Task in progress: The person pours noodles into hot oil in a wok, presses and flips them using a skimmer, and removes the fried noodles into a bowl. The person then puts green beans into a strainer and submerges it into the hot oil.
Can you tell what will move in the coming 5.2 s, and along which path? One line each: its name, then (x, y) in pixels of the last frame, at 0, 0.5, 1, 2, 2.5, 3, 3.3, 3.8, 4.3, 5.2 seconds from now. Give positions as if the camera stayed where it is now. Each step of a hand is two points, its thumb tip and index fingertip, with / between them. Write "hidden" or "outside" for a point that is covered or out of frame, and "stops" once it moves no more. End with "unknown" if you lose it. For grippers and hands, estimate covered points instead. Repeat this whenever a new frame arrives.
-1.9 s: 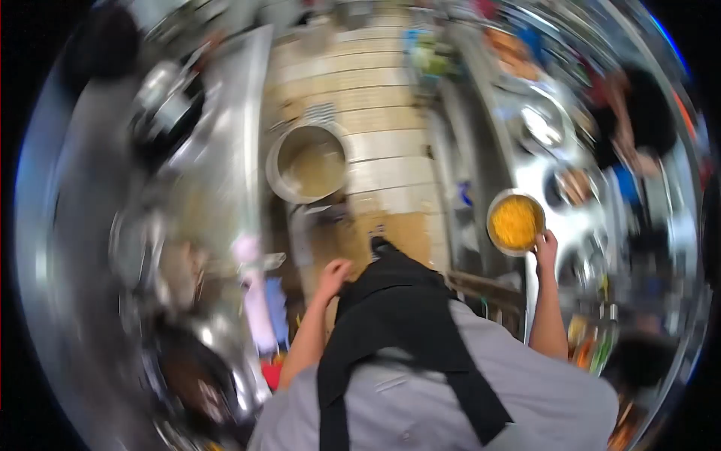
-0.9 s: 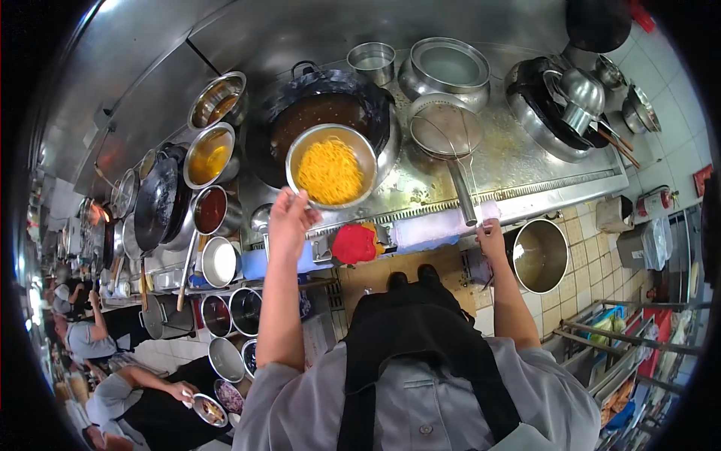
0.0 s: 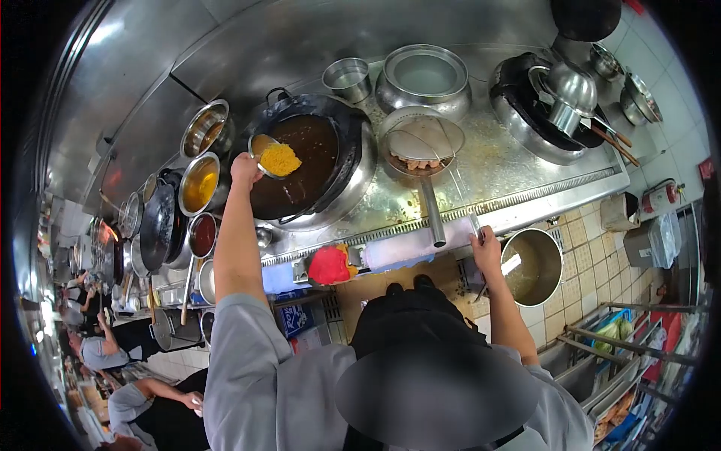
small steel bowl: (268, 156) (196, 179) (351, 445) hidden hidden hidden hidden hidden hidden hidden
wire-handled mesh skimmer: (426, 140) (430, 82) (416, 82) (433, 49) (424, 70) (491, 61) (488, 81) (368, 61) (285, 127) (459, 123)
left hand: (257, 155)/(254, 162) (196, 211)/(193, 214) outside (348, 338)/(351, 340) (355, 356)/(358, 355) (336, 357)/(341, 357) (328, 341)/(331, 342) (329, 340)/(330, 339) (325, 342)/(327, 341) (339, 355)/(339, 356)
right hand: (473, 236)/(482, 237) (483, 209)/(486, 212) (435, 84)/(419, 94) (502, 141)/(496, 133) (450, 98)/(453, 97) (523, 116)/(524, 115) (525, 144)/(523, 139) (437, 181)/(429, 169) (346, 181)/(341, 172) (506, 242)/(510, 227)

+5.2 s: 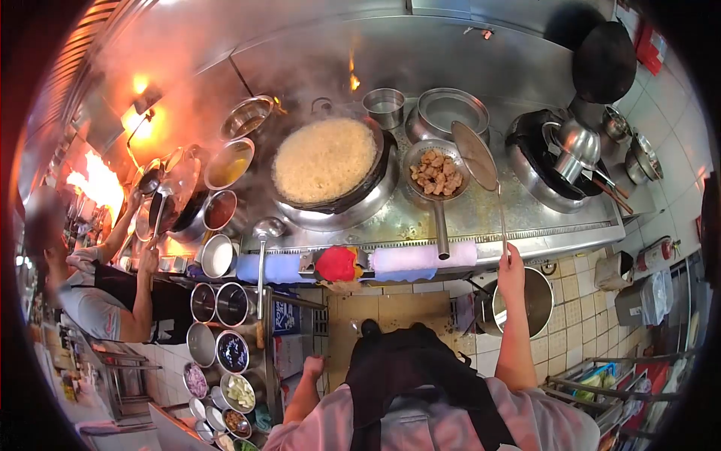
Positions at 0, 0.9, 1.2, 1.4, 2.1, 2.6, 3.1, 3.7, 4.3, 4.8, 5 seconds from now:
wire-handled mesh skimmer: (475, 156) (432, 120) (310, 131) (272, 160) (310, 119) (327, 108) (271, 135) (288, 138) (294, 132) (273, 110) (280, 114)
left hand: (324, 358)/(323, 360) (329, 346)/(328, 348) (311, 348)/(311, 349) (307, 340)/(308, 341) (311, 335)/(312, 337) (322, 323)/(323, 325) (311, 341)/(314, 343) stops
right hand: (505, 256)/(509, 244) (468, 240)/(469, 227) (399, 234)/(397, 218) (369, 224)/(364, 212) (397, 201)/(392, 187) (418, 169)/(410, 156) (362, 169)/(355, 162) (359, 143)/(355, 138) (357, 139)/(354, 134) (369, 108)/(361, 100) (362, 116)/(356, 105)

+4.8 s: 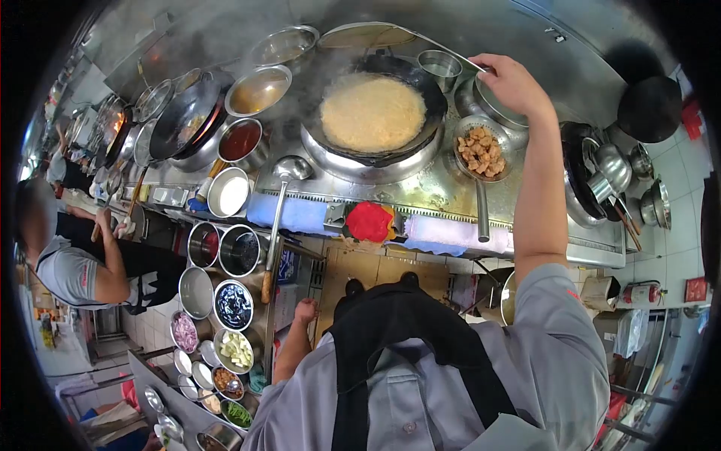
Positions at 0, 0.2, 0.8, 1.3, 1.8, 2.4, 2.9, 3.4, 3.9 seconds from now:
wire-handled mesh skimmer: (363, 36) (367, 43) (362, 84) (378, 57) (363, 64) (355, 88) (384, 68) (363, 99) (386, 88)
right hand: (482, 75)/(472, 62) (466, 79)/(459, 65) (460, 102)/(448, 89) (447, 106)/(444, 97) (464, 118)/(457, 106) (463, 136)/(456, 124) (450, 124)/(447, 115) (467, 124)/(455, 111) (474, 157)/(469, 144)

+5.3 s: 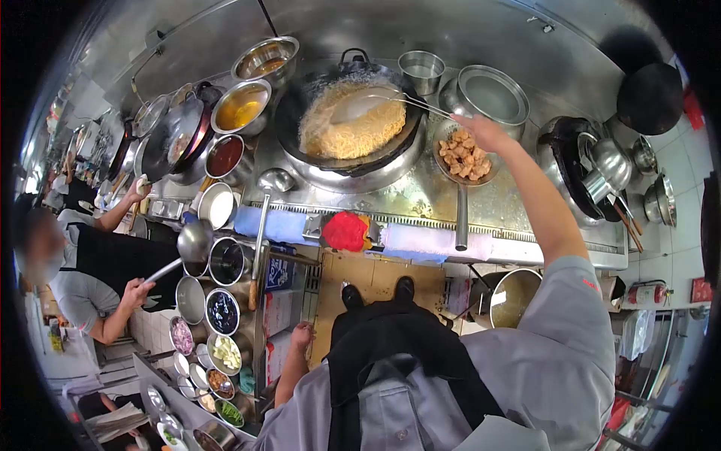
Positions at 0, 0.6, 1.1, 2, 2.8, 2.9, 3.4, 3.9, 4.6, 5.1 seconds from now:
yellow noodles: (360, 129) (326, 141) (318, 144) (284, 159) (331, 144) (342, 142) (300, 161) (310, 151) (359, 144) (292, 164)
wire-handled mesh skimmer: (362, 106) (334, 115) (335, 126) (348, 111) (346, 128) (356, 122) (346, 117) (304, 123) (366, 120) (354, 118)
left hand: (311, 325)/(312, 325) (299, 306)/(302, 306) (291, 327)/(293, 327) (291, 314)/(293, 315) (303, 329)/(306, 331) (305, 328)/(308, 329) (304, 322)/(306, 322) (304, 326)/(306, 327) (311, 315)/(313, 315) (306, 324)/(308, 324)
right hand: (475, 132)/(453, 118) (391, 176)/(391, 159) (458, 138)/(432, 122) (399, 200)/(404, 178) (455, 148)/(443, 136) (460, 151)/(450, 136) (418, 199)/(416, 185) (410, 168)/(400, 150) (469, 173)/(452, 151) (414, 190)/(412, 174)

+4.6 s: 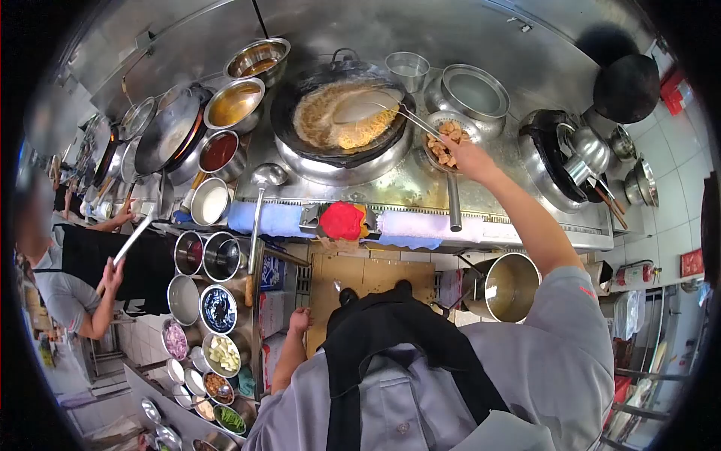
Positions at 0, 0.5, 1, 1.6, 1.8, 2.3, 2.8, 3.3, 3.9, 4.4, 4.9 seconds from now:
yellow noodles: (364, 125) (325, 132) (329, 129) (350, 138) (353, 125) (339, 111) (348, 112) (332, 120) (346, 118) (346, 132) (342, 117)
wire-handled mesh skimmer: (364, 109) (357, 103) (313, 118) (351, 134) (358, 106) (357, 123) (328, 63) (362, 90) (327, 100) (344, 122) (351, 76)
left hand: (309, 309)/(311, 310) (304, 320)/(306, 321) (302, 313)/(305, 313) (308, 314)/(310, 315) (310, 313)/(312, 314) (307, 323)/(309, 323) (306, 317)/(308, 317) (309, 324)/(311, 325) (311, 313)/(312, 315) (355, 296)/(350, 295) (384, 244)/(385, 241)
right hand: (461, 155)/(444, 136) (415, 166)/(411, 154) (396, 169)/(391, 150) (448, 191)/(434, 169) (451, 156)/(440, 137) (499, 117)/(485, 107) (428, 108)/(420, 103) (455, 141)/(448, 132) (419, 142)/(409, 128) (433, 178)/(424, 161) (453, 143)/(444, 125)

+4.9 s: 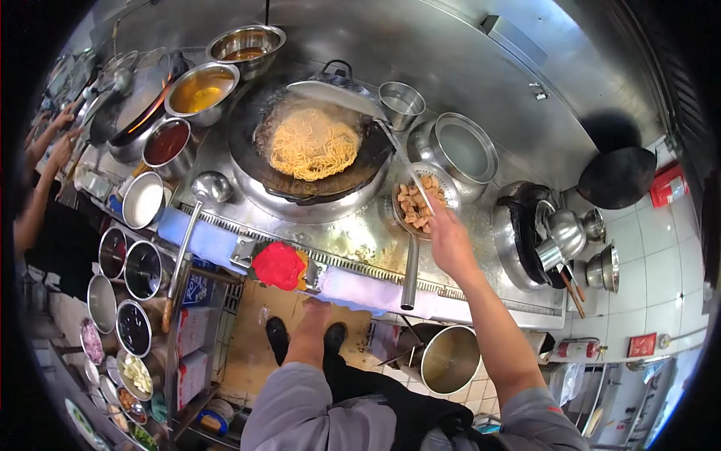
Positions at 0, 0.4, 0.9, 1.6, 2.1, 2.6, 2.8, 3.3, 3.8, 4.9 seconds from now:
yellow noodles: (313, 143) (313, 143) (313, 143) (306, 175) (319, 183) (309, 196) (320, 181) (310, 147) (304, 170) (298, 174)
wire-handled mesh skimmer: (336, 98) (351, 101) (329, 107) (300, 168) (319, 177) (366, 173) (335, 167) (372, 81) (320, 141) (339, 139)
left hand: (323, 294)/(325, 289) (300, 285)/(308, 273) (298, 322)/(295, 322) (235, 347)/(234, 351) (242, 333)/(244, 336) (236, 352)/(239, 357) (239, 350)/(241, 355) (240, 353)/(244, 357) (236, 345)/(239, 349) (242, 351)/(246, 355)
right hand: (436, 221)/(432, 195) (448, 215)/(445, 191) (387, 215)/(386, 201) (396, 267)/(391, 245) (433, 267)/(421, 237) (571, 203)/(553, 181) (514, 183)/(497, 167) (438, 177)/(435, 166) (416, 233)/(413, 216) (397, 275)/(396, 248)

